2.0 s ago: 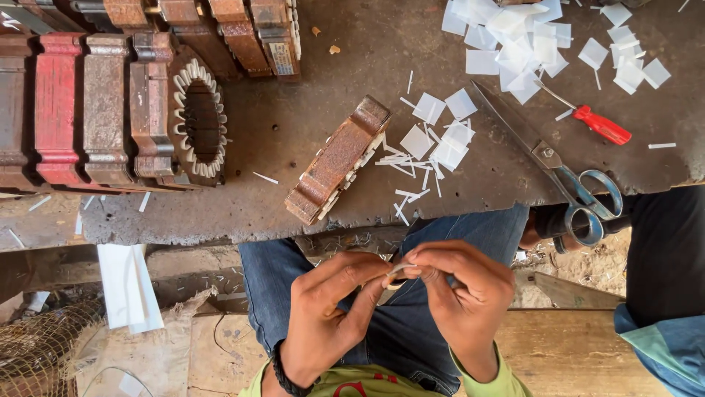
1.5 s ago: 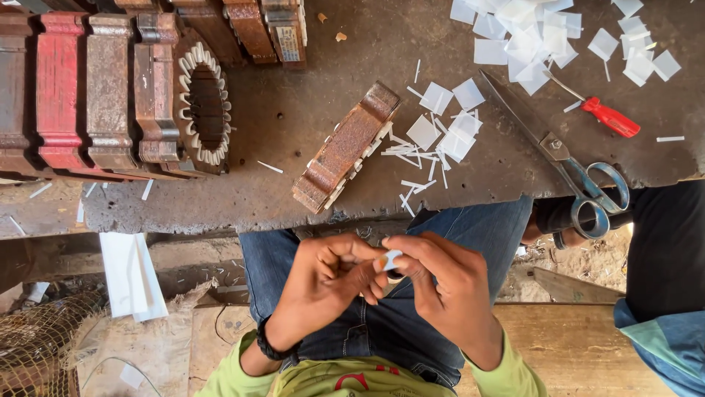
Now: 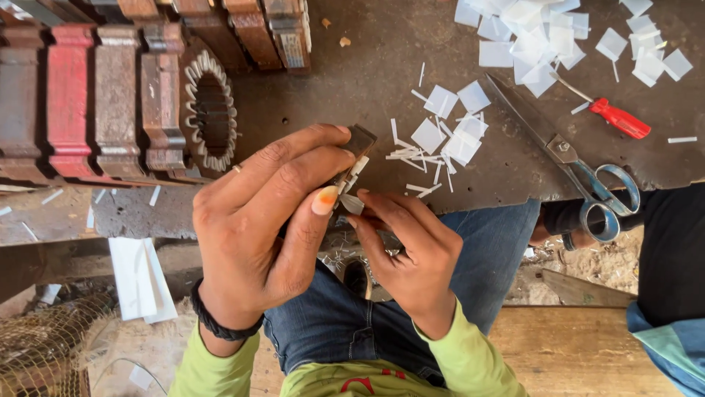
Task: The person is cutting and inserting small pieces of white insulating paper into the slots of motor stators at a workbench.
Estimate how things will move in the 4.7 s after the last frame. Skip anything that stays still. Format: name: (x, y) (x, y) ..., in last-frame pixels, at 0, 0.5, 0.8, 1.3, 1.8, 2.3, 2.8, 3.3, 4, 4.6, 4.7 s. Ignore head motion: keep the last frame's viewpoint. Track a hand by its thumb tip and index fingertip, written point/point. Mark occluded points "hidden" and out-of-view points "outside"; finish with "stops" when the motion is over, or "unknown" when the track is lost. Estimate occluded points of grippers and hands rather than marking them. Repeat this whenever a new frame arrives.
small rusty motor stator: (336, 168) (324, 177) (325, 176) (319, 178) (317, 176) (315, 227) (355, 166) stops
white insulating paper piece: hidden hidden hidden hidden hidden hidden hidden hidden (436, 263) (418, 266) (412, 267)
left hand: (328, 179)/(339, 153) (339, 194)/(298, 111) (343, 215)/(308, 106) (324, 209)/(300, 105) (318, 196)/(295, 103) (263, 219)/(252, 149) (307, 159)/(295, 114) (290, 302)/(282, 291) (414, 269)/(416, 245) (400, 272)/(399, 258) (398, 272)/(400, 258)
right hand: (354, 214)/(362, 190) (350, 214)/(358, 191) (357, 199)/(360, 191) (352, 187)/(373, 167) (350, 180)/(377, 145) (477, 182)/(486, 147) (476, 163)/(489, 136) (481, 153)/(483, 141) (467, 254)/(459, 249) (430, 253)/(436, 254) (429, 253)/(430, 255)

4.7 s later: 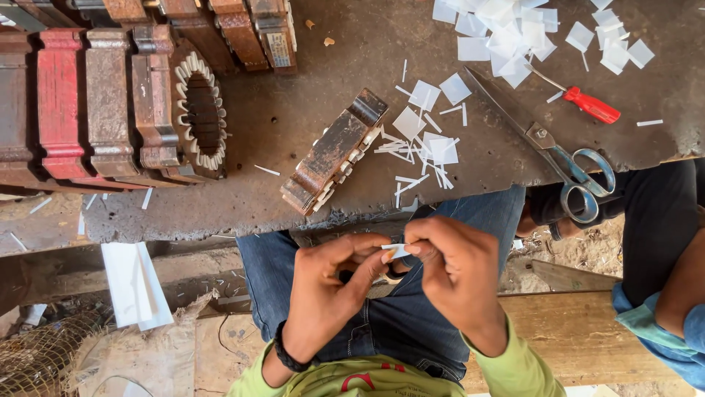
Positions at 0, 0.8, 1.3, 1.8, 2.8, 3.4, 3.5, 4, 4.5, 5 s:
small rusty motor stator: (335, 151) (335, 151) (343, 128) (334, 128) (330, 152) (366, 117) (368, 117) (364, 113) stops
white insulating paper piece: (398, 250) (384, 226) (354, 174) (355, 175) hidden hidden hidden hidden hidden hidden
left hand: (385, 256)/(386, 243) (271, 213)/(288, 199) (311, 142)/(327, 169) (294, 151)/(325, 159) (297, 183)/(313, 188) (372, 86)/(355, 88) (379, 85)/(359, 85) (379, 87)/(356, 81) (379, 91)/(353, 74) (372, 91)/(346, 67)
right hand: (413, 236)/(414, 238) (391, 224)/(390, 212) (367, 178)/(368, 169) (359, 179)/(365, 159) (351, 170)/(391, 128) (378, 144)/(433, 92) (373, 141)/(427, 82) (388, 141)/(419, 71) (387, 131)/(394, 76) (385, 133)/(389, 80)

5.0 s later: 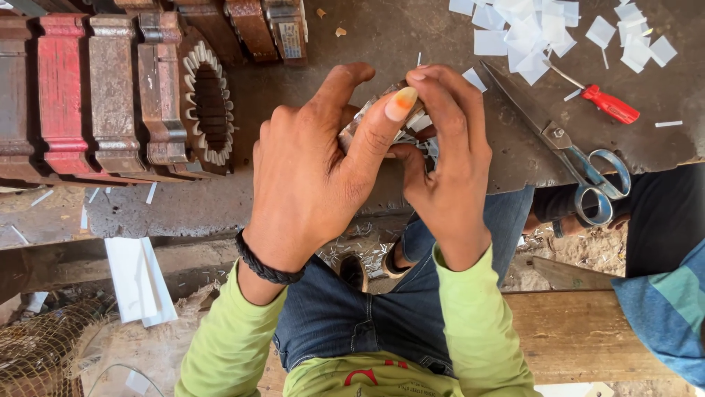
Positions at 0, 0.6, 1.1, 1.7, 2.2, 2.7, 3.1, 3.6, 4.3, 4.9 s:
small rusty motor stator: (383, 119) (378, 126) (338, 182) (330, 181) (330, 181) (330, 181) (330, 181) (330, 181) (363, 139) (359, 118)
white insulating paper piece: (465, 149) (465, 149) (465, 149) (452, 158) (480, 179) (428, 256) (415, 266) (420, 255) (395, 206) (371, 149)
left hand: (401, 103)/(369, 73) (384, 108)/(366, 75) (275, 204)/(288, 130) (304, 320)/(277, 318) (413, 269)/(414, 250) (415, 266)/(415, 256) (403, 267)/(410, 261) (410, 272)/(411, 236) (408, 106)/(359, 74) (390, 67)/(366, 77)
right hand: (405, 140)/(416, 88) (395, 137)/(411, 91) (480, 176)/(500, 137) (474, 170)/(448, 136) (483, 176)/(478, 160) (438, 244)/(444, 238) (440, 256)/(427, 252) (436, 247)/(428, 241) (407, 208)/(413, 197) (383, 153)/(386, 143)

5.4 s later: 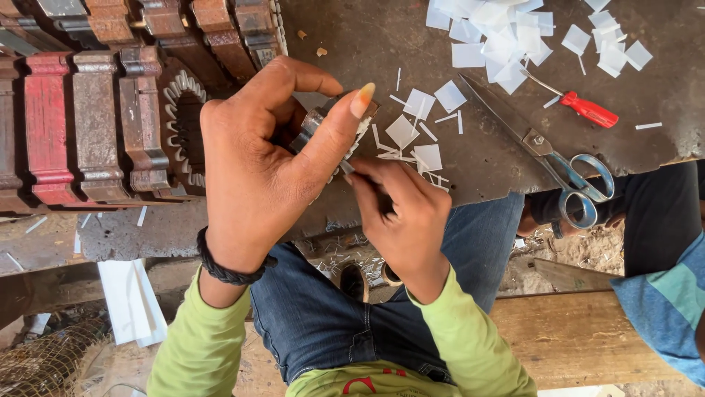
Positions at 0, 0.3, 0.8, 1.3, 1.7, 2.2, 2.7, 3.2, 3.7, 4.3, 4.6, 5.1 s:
small rusty motor stator: (331, 132) (333, 123) (334, 163) (348, 166) (348, 166) (348, 166) (348, 166) (365, 150) (366, 148) (346, 169) stops
white insulating paper piece: (427, 157) (427, 157) (427, 157) (424, 232) (406, 268) (391, 268) (389, 208) hidden hidden hidden hidden hidden
white insulating paper piece: (402, 131) (402, 131) (402, 131) (402, 131) (402, 131) (402, 131) (402, 131) (402, 131) (400, 167) (398, 208) (395, 273) (403, 273)
left hand: (356, 98)/(334, 98) (353, 100)/(333, 104) (307, 154)/(285, 113) (321, 238)/(318, 222) (396, 280)/(397, 266) (380, 276)/(388, 271) (283, 245)/(284, 211) (322, 164)/(330, 118) (322, 163)/(338, 125) (287, 286)/(277, 254) (397, 287)/(391, 263) (392, 285)/(392, 270)
right hand: (356, 173)/(360, 157) (357, 144)/(386, 115) (429, 206)/(436, 162) (436, 229)/(440, 217) (423, 261)/(429, 252) (407, 265)/(399, 257) (401, 210)/(403, 203) (387, 177)/(387, 166) (382, 154)/(416, 129) (399, 237)/(403, 216) (418, 259)/(417, 253) (420, 263)/(421, 264)

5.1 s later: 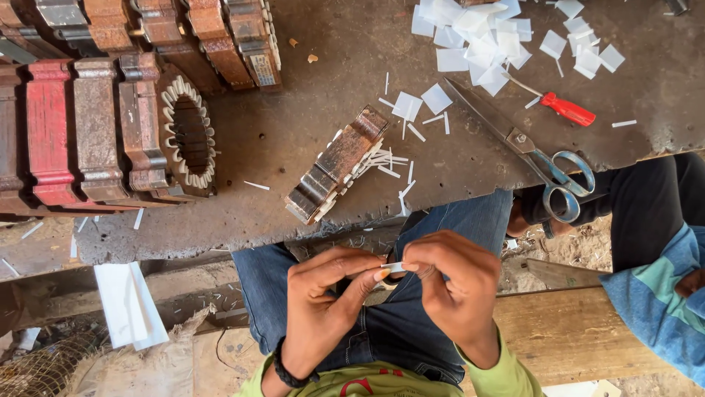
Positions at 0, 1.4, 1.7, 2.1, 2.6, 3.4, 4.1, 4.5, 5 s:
small rusty motor stator: (337, 164) (329, 157) (306, 173) (303, 176) (294, 197) (324, 173) stops
white insulating paper piece: (393, 267) (342, 196) (331, 202) (326, 201) hidden hidden hidden hidden hidden
white insulating paper piece: (407, 106) (407, 106) (407, 106) (407, 106) (407, 106) (415, 232) (384, 269) (376, 265) (362, 201)
left hand: (382, 275)/(382, 261) (360, 132)/(327, 93) (313, 167)/(292, 130) (313, 175)/(288, 130) (285, 204)/(273, 147) (289, 263)/(264, 234) (374, 273)/(376, 262) (364, 270)/(368, 269) (241, 258)/(252, 236)
right hand: (408, 253)/(409, 254) (355, 197)/(356, 186) (330, 213)/(339, 185) (337, 199)/(346, 186) (388, 137)/(410, 116) (435, 224)/(429, 209) (405, 250)/(401, 253) (397, 263)/(380, 230) (376, 201)/(376, 190)

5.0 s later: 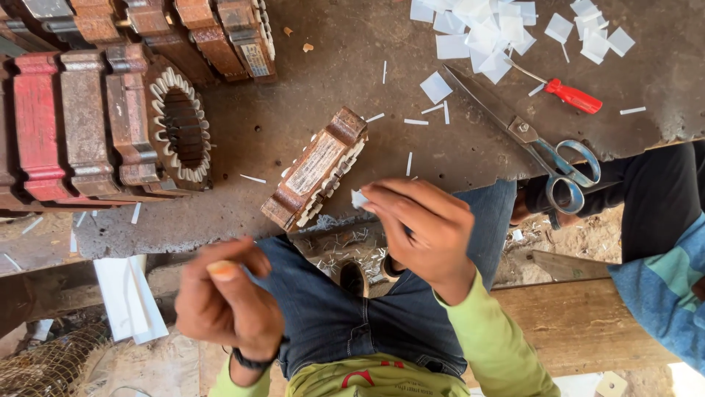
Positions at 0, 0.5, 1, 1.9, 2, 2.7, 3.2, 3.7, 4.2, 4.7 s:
small rusty motor stator: (316, 169) (325, 161) (333, 149) (315, 167) (309, 175) (309, 175) (309, 175) (309, 175) (332, 143) (330, 138)
white insulating paper piece: (359, 198) (356, 190) (353, 182) hidden hidden hidden hidden hidden hidden hidden
white insulating paper piece: (436, 87) (436, 87) (436, 87) (436, 87) (436, 87) (403, 263) (396, 274) (399, 254) (370, 201) hidden
left hand: (231, 264)/(242, 240) (259, 182)/(301, 141) (273, 162)/(313, 132) (243, 195)/(298, 150) (245, 199)/(282, 144) (399, 274)/(393, 257) (384, 276)/(391, 269) (373, 289)/(371, 250) (371, 120)/(315, 82) (341, 128)/(324, 81)
right hand: (370, 201)/(370, 190) (353, 181)/(352, 171) (361, 185)/(365, 169) (406, 128)/(435, 105) (426, 125)/(447, 88) (416, 251)/(417, 241) (422, 272)/(404, 264) (415, 249)/(407, 245) (384, 206)/(388, 193) (361, 165)/(361, 157)

